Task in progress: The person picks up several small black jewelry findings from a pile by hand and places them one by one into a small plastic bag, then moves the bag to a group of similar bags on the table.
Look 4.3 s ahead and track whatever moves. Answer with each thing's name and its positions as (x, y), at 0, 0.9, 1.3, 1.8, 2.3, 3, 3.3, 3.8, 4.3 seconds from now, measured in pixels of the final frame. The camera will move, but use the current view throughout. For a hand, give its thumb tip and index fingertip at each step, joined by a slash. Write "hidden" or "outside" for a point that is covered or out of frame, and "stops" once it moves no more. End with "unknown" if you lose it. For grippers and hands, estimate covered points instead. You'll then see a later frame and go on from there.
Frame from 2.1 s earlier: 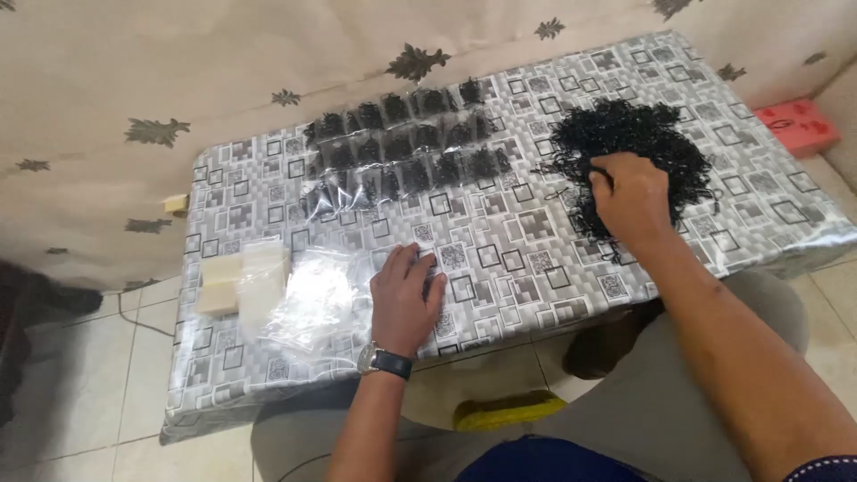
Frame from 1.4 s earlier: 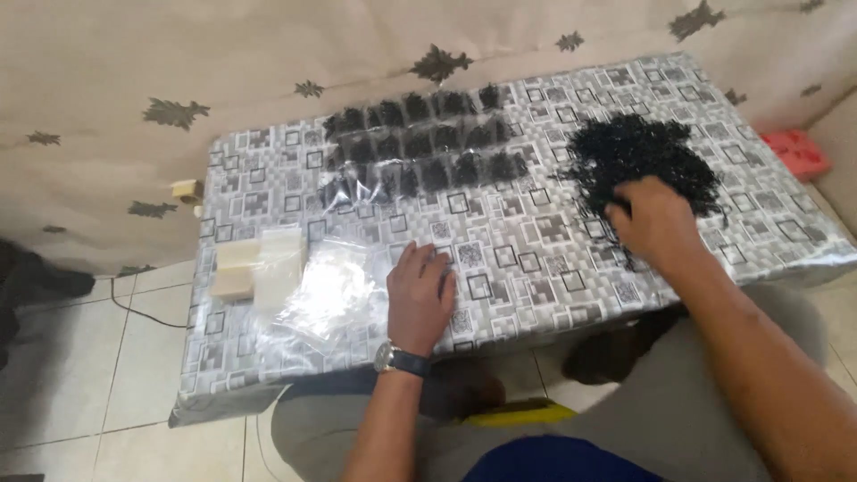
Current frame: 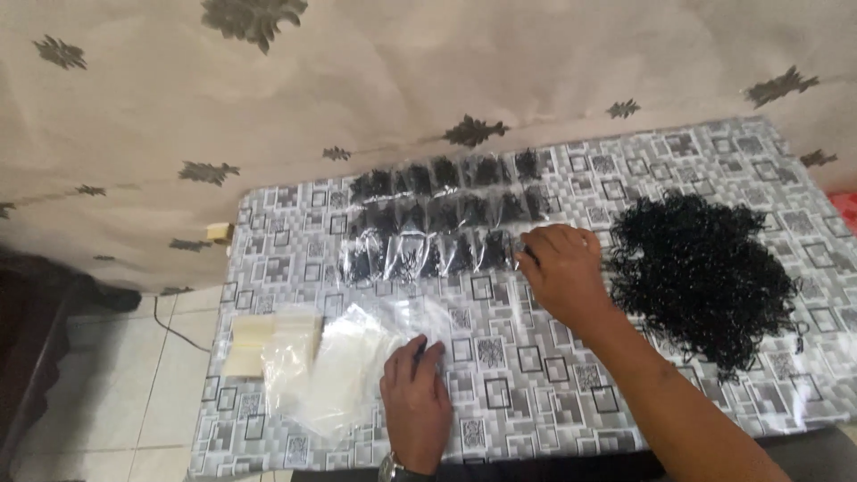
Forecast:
small clear plastic bag: hidden (436, 364) (542, 354) (542, 358) (553, 377) (564, 364) (569, 361) (593, 368) (581, 373)
left hand: (434, 373)/(441, 346) (436, 375)/(435, 344) (542, 362)/(533, 329) (395, 364)/(369, 332) (545, 370)/(518, 342) (559, 369)/(557, 339) (569, 360)/(573, 333) (568, 363)/(599, 348) (589, 399)/(596, 332)
right hand: (517, 257)/(522, 240) (558, 372)/(558, 352) (547, 345)/(547, 349) (555, 344)/(552, 353) (560, 348)/(553, 354) (578, 361)/(582, 349) (581, 357)/(591, 341) (590, 361)/(595, 354) (591, 370)/(575, 362)

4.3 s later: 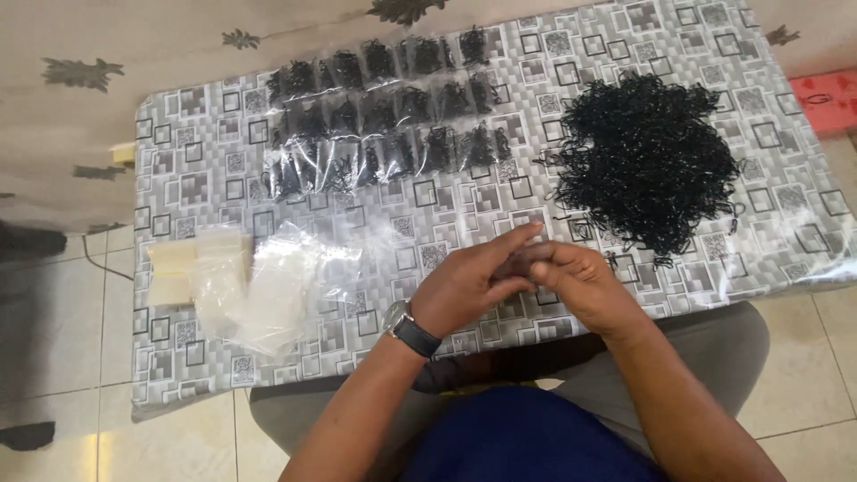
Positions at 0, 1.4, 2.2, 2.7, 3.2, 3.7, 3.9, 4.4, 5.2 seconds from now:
small clear plastic bag: (520, 268) (474, 236) (484, 236) (474, 234) (454, 227) (484, 239) (484, 240) (477, 238) (473, 217)
small black jewelry finding: hidden hidden hidden hidden hidden (554, 200) (514, 213) (506, 212) (485, 193)
left hand: (528, 292)/(535, 224) (490, 247)/(470, 202) (504, 247)/(485, 200) (497, 243)/(474, 196) (475, 234)/(439, 192) (508, 252)/(486, 203) (507, 253)/(486, 205) (502, 249)/(479, 201) (493, 232)/(470, 183)
right hand: (530, 263)/(514, 258) (589, 202)/(593, 185) (516, 213)/(509, 206) (524, 197)/(515, 191) (524, 229)/(526, 223) (550, 205)/(552, 193) (519, 218)/(516, 205) (515, 214)/(507, 201) (499, 188)/(489, 185)

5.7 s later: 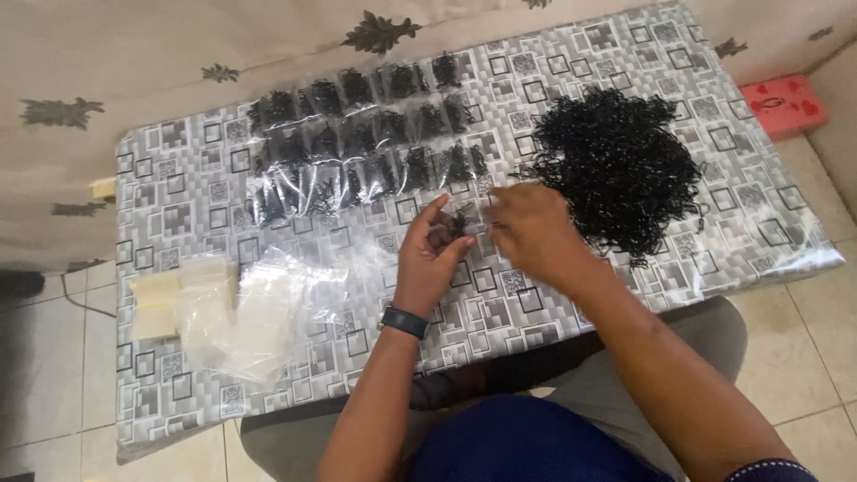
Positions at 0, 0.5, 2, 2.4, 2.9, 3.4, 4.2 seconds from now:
small clear plastic bag: (449, 232) (456, 235) (455, 233) (455, 235) (465, 238) (446, 230) (445, 237)
small black jewelry finding: hidden hidden hidden (573, 193) (474, 221) hidden hidden
left hand: (472, 242)/(442, 195) (476, 243)/(452, 199) (469, 239)/(463, 224) (468, 242)/(464, 223) (479, 254)/(470, 223) (463, 240)/(453, 215) (470, 249)/(454, 221)
right hand: (491, 231)/(486, 217) (577, 202)/(575, 193) (579, 201)/(576, 196) (576, 194)/(575, 184) (481, 215)/(473, 205) (502, 215)/(488, 206) (540, 211)/(532, 210)

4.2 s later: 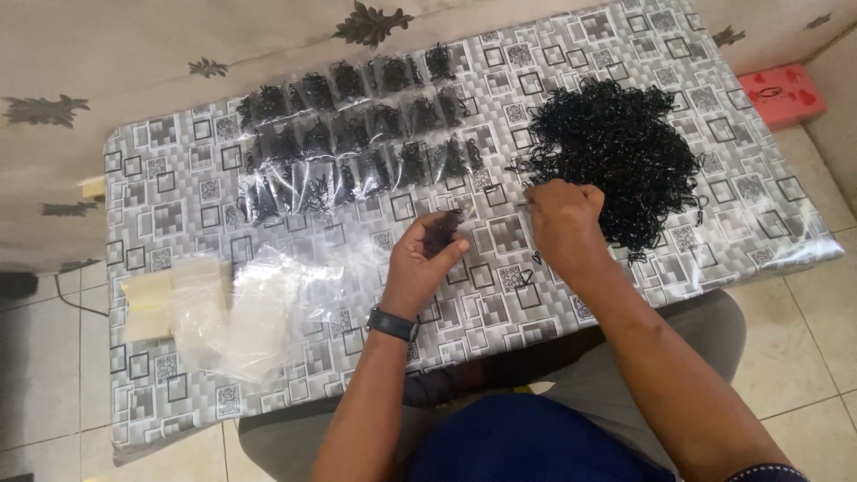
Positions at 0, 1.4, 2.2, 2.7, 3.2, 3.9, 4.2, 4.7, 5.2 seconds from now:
small clear plastic bag: (442, 233) (445, 228) (444, 226) (452, 236) (449, 232) (431, 227) (426, 224) (423, 218) (332, 135)
small black jewelry finding: hidden hidden hidden (501, 203) (453, 209) hidden hidden hidden hidden
left hand: (467, 245)/(450, 217) (451, 230)/(454, 227) (450, 231)/(452, 221) (472, 249)/(462, 218) (467, 249)/(455, 215) (447, 234)/(440, 214) (443, 232)/(437, 212) (420, 215)/(430, 206) (330, 134)/(327, 128)
right hand: (538, 205)/(530, 204) (528, 283)/(531, 275) (533, 234)/(539, 223) (508, 203)/(506, 194) (471, 202)/(449, 201) (442, 93)/(452, 67) (409, 82)/(431, 67) (479, 225)/(473, 206) (503, 296)/(503, 267)

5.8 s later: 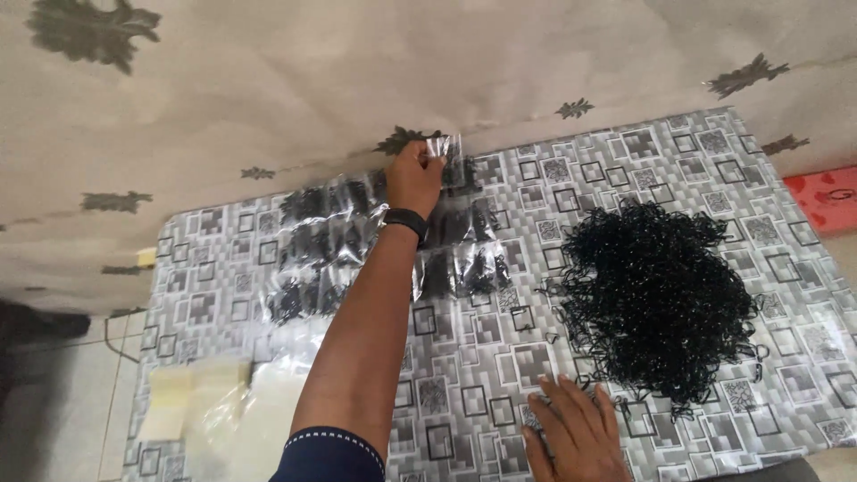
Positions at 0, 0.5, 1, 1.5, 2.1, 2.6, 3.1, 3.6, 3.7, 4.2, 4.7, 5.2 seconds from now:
small clear plastic bag: (446, 159) (455, 171) (457, 179) stops
left hand: (440, 157)/(430, 149) (475, 193)/(467, 187) (486, 265)/(478, 230) (474, 387)/(466, 348) (469, 382)/(461, 344) (465, 379)/(458, 344) (465, 378)/(458, 343) (445, 370)/(449, 331) (445, 372)/(451, 331) (440, 368)/(446, 333) (409, 393)/(408, 367) (303, 422)/(303, 423)
right hand: (523, 431)/(528, 398) (526, 424)/(531, 396) (528, 431)/(536, 396) (496, 316)/(517, 270) (461, 196)/(471, 163) (488, 174)/(478, 162) (414, 198)/(424, 187) (472, 406)/(458, 365) (483, 420)/(475, 374) (511, 346)/(521, 312) (576, 358)/(595, 314) (582, 353)/(600, 324)

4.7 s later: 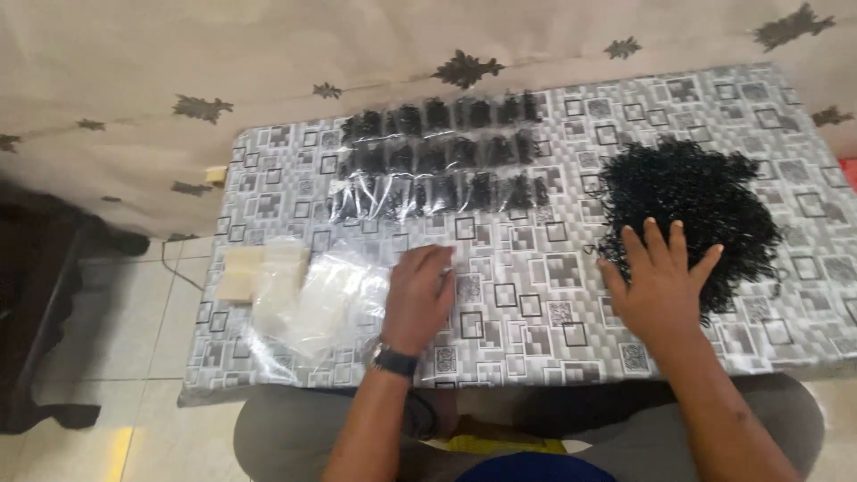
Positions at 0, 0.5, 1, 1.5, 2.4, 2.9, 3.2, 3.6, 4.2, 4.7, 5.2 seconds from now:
small clear plastic bag: hidden hidden (378, 279) (532, 293) (536, 284) (528, 293) (519, 271) (535, 280) (499, 251) (510, 252) (509, 254)
left hand: (451, 273)/(452, 253) (357, 291)/(356, 292) (377, 284)/(363, 253) (476, 299)/(460, 258) (539, 298)/(540, 256) (522, 281)/(525, 266) (523, 275)/(511, 237) (550, 297)/(547, 243) (520, 259)/(501, 219) (523, 266)/(510, 224) (526, 269)/(512, 227)
right hand: (603, 266)/(625, 232) (610, 262)/(629, 238) (611, 260)/(615, 248) (546, 284)/(542, 274) (541, 284)/(542, 271) (536, 278)/(538, 276) (545, 278)/(539, 270) (553, 275)/(536, 272) (635, 234)/(634, 228) (537, 239)/(531, 234) (537, 238)/(526, 238)

